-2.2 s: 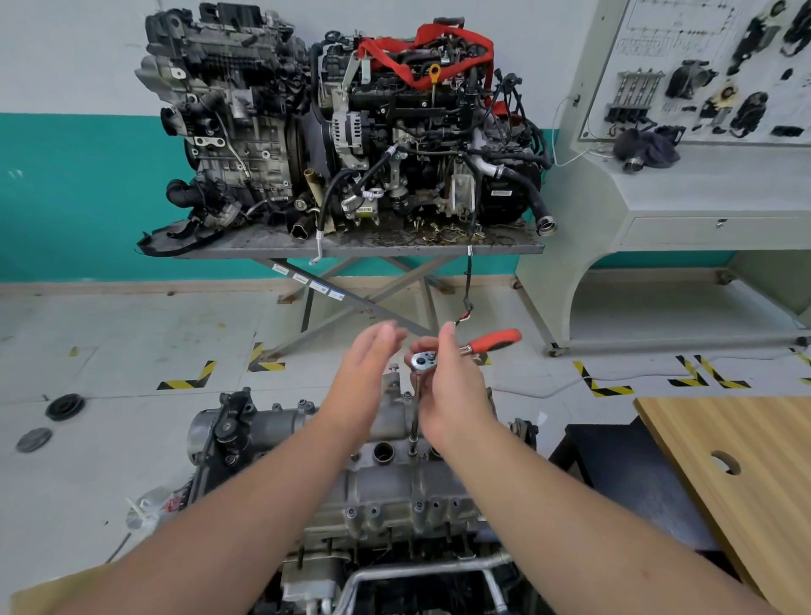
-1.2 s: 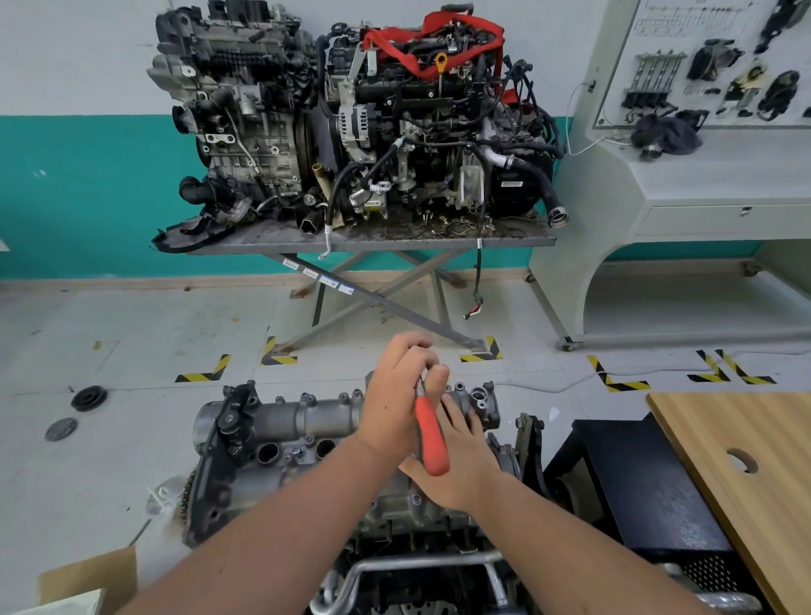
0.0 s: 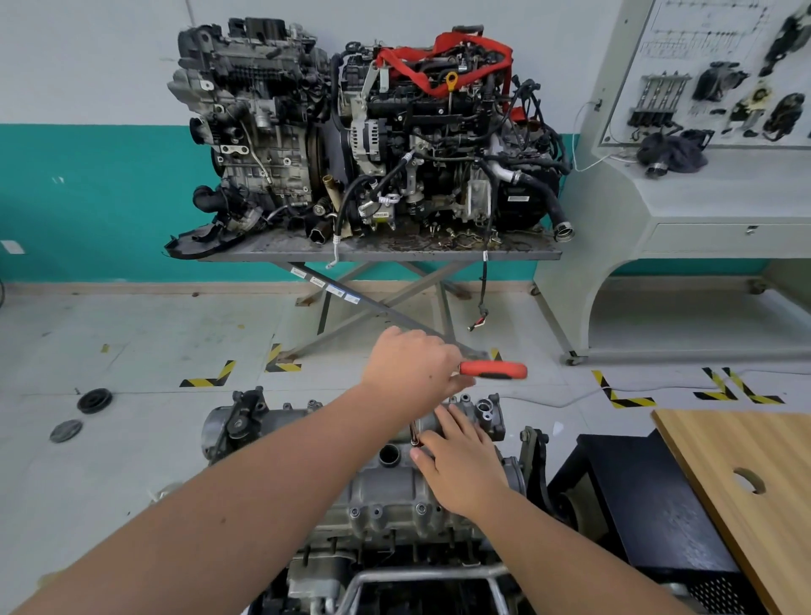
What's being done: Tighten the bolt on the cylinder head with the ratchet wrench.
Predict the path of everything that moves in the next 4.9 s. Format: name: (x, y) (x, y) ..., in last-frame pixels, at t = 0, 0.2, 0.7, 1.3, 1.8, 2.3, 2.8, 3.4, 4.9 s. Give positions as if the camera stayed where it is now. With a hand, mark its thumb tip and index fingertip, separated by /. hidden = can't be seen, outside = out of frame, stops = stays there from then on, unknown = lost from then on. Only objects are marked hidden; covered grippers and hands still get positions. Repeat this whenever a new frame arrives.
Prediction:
red-handled ratchet wrench with extension: (464, 368) (486, 419) (423, 372) (444, 343) (457, 389) (410, 345) (427, 339) (460, 392) (457, 367)
left hand: (470, 375)/(439, 371) (507, 399)/(462, 394) (454, 343)/(481, 357) (445, 363)/(433, 361) (483, 371)/(438, 378) (434, 335)/(459, 359) (423, 356)/(417, 367) (482, 369)/(437, 378) (463, 362)/(432, 370)
right hand: (415, 444)/(419, 439) (422, 443)/(424, 433) (426, 443)/(426, 409) (417, 442)/(422, 441) (419, 439)/(427, 443) (421, 441)/(427, 433) (417, 443)/(425, 447) stops

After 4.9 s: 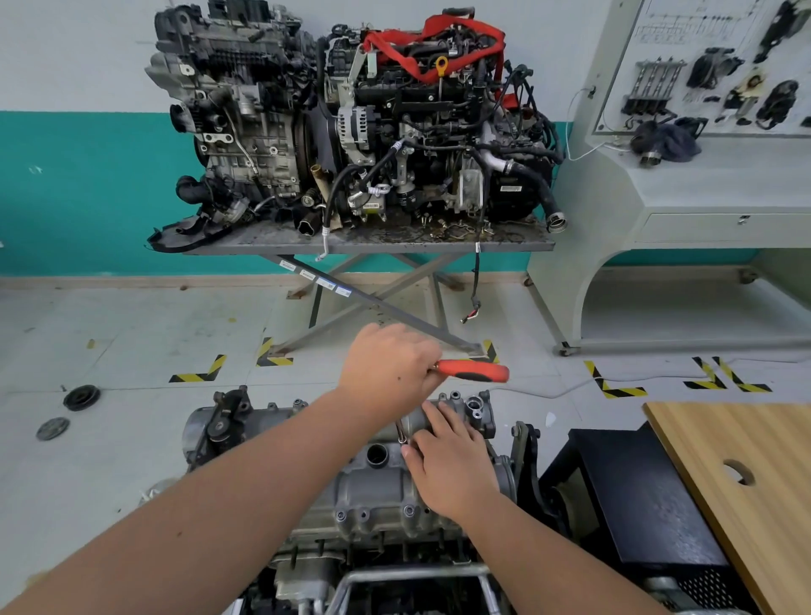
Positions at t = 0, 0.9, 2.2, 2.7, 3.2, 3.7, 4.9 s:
red-handled ratchet wrench with extension: (444, 366) (397, 335) (401, 353) (431, 338) (444, 365) (369, 376) (450, 407)
left hand: (450, 361)/(417, 371) (424, 346)/(428, 361) (424, 322)/(446, 333) (441, 358)/(443, 365) (440, 359)/(416, 367) (391, 333)/(421, 341) (467, 384)/(425, 387)
right hand: (407, 441)/(414, 446) (406, 442)/(414, 441) (404, 442)/(416, 433) (402, 443)/(414, 439) (396, 451)/(417, 450) (395, 452)/(416, 443) (396, 449)/(415, 417)

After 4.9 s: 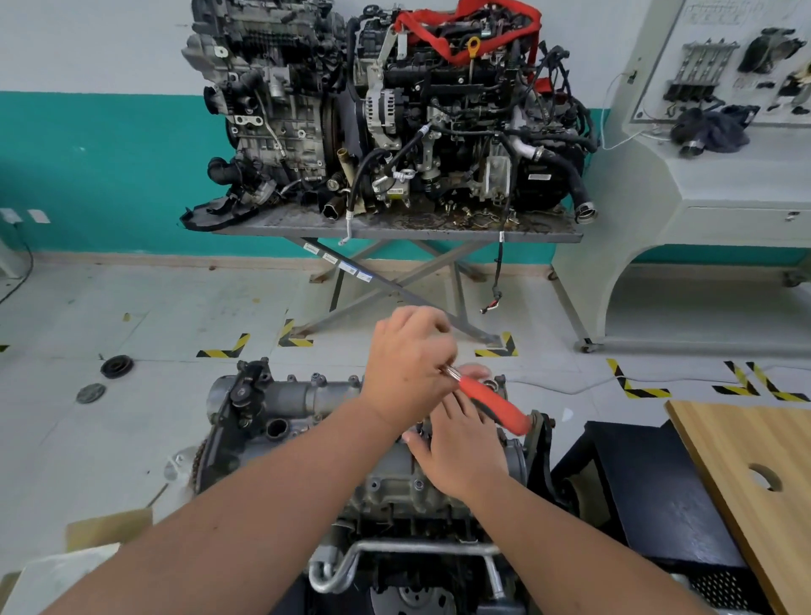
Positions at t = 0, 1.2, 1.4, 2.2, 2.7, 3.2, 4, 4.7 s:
red-handled ratchet wrench with extension: (465, 384) (462, 359) (447, 378) (421, 321) (447, 348) (397, 359) (437, 321) (430, 359)
left hand: (483, 363)/(441, 364) (458, 351)/(437, 360) (462, 341)/(439, 358) (435, 342)/(437, 346) (450, 335)/(425, 351) (416, 318)/(431, 316) (413, 327)/(420, 334) (447, 326)/(447, 325)

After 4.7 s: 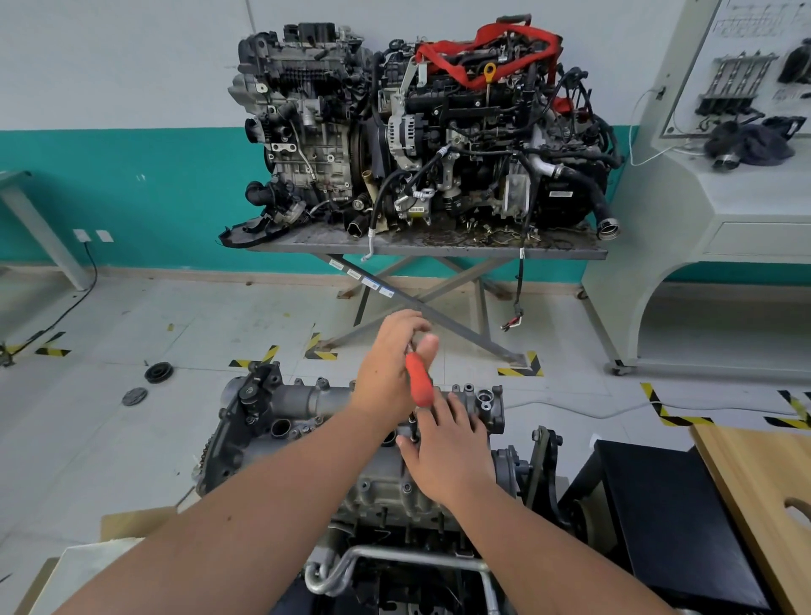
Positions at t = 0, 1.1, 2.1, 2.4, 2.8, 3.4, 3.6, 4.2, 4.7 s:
red-handled ratchet wrench with extension: (414, 361) (457, 371) (389, 325) (440, 335) (430, 369) (382, 325) (418, 323) (418, 345) (391, 361)
left hand: (430, 330)/(434, 331) (442, 352)/(432, 364) (415, 333)/(418, 340) (425, 340)/(424, 344) (452, 353)/(421, 359) (410, 316)/(418, 332) (434, 341)/(434, 354) (429, 335)/(397, 351) (406, 319)/(427, 320)

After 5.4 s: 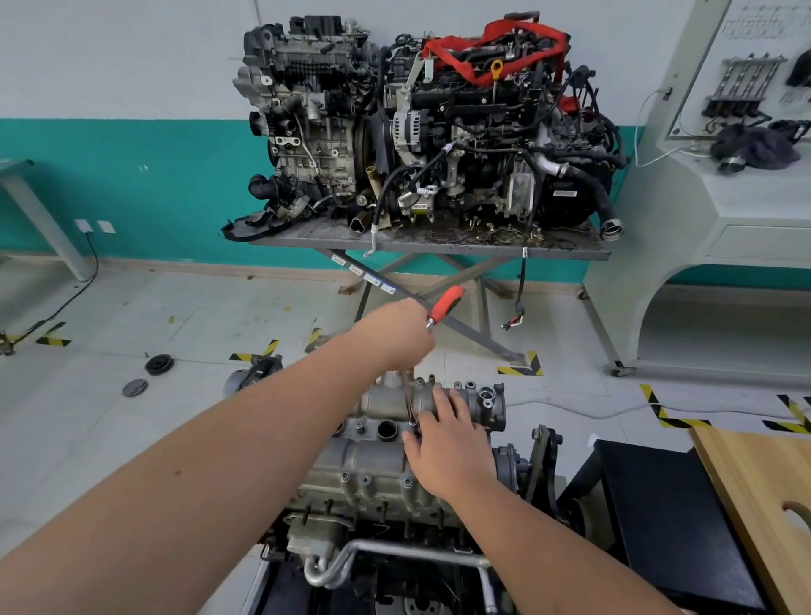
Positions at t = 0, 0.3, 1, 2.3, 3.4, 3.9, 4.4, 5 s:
red-handled ratchet wrench with extension: (431, 322) (437, 353) (382, 343) (415, 378) (420, 331) (442, 389) (361, 332) (359, 333)
left hand: (423, 333)/(419, 340) (440, 347)/(411, 355) (420, 323)/(439, 331) (437, 340)/(441, 329) (414, 339)/(411, 349) (470, 371)/(431, 363) (387, 313)/(421, 338) (393, 333)/(403, 341)

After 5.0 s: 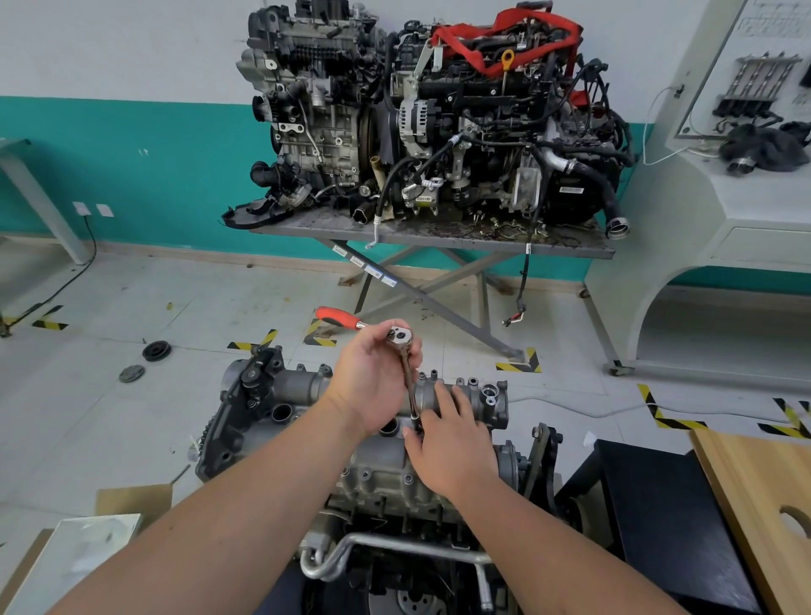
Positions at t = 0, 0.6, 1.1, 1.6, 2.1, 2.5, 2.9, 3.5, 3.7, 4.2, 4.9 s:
red-handled ratchet wrench with extension: (364, 326) (404, 320) (410, 323) (395, 316) (414, 313) (405, 306) (386, 309) (385, 308) (387, 304) (409, 310) (440, 320)
left hand: (399, 327)/(408, 336) (424, 327)/(428, 336) (424, 345)/(429, 338) (421, 328)/(409, 332) (429, 338)/(427, 347) (415, 333)/(419, 336) (412, 320)/(414, 330) (383, 326)/(402, 332) (389, 325)/(405, 329) (415, 328)/(432, 325) (443, 326)/(428, 346)

